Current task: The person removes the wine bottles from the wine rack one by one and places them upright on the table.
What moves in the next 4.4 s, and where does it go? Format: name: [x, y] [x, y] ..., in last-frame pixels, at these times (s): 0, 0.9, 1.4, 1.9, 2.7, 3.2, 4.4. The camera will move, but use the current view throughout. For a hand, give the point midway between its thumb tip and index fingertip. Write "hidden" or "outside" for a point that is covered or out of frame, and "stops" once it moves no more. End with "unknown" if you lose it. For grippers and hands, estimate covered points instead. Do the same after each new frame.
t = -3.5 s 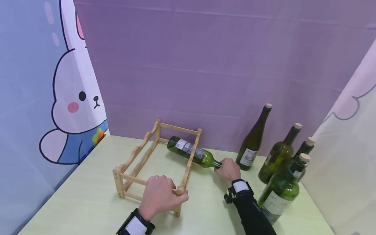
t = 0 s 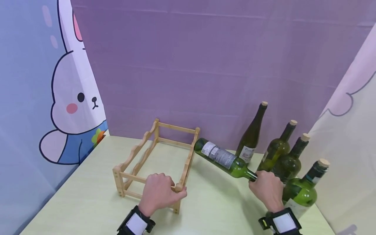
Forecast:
green wine bottle with grey and white labels: [223, 159] [215, 152] [209, 156] [205, 164] [201, 170] [198, 167] [206, 171]
left hand: [176, 187] [179, 182] [173, 155] [188, 160] [183, 167] [179, 166] [195, 185]
right hand: [250, 179] [246, 174] [244, 176] [239, 176] [231, 178] [229, 159] [228, 141]

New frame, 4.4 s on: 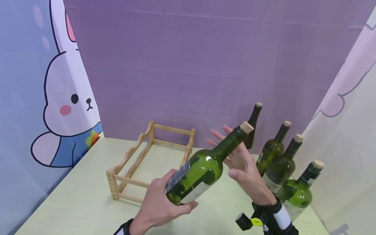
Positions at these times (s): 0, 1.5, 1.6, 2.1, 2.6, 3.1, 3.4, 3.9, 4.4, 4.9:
green wine bottle with grey and white labels: [201, 172] [210, 183] [211, 183] [218, 180] [227, 169] [234, 159] [238, 156] [241, 156] [243, 159] [243, 158]
left hand: [190, 187] [204, 195] [204, 194] [191, 183] [178, 187] [171, 191] stops
right hand: [222, 143] [207, 161] [208, 160] [216, 156] [225, 144] [231, 134] [233, 131] [237, 130] [240, 133] [241, 134]

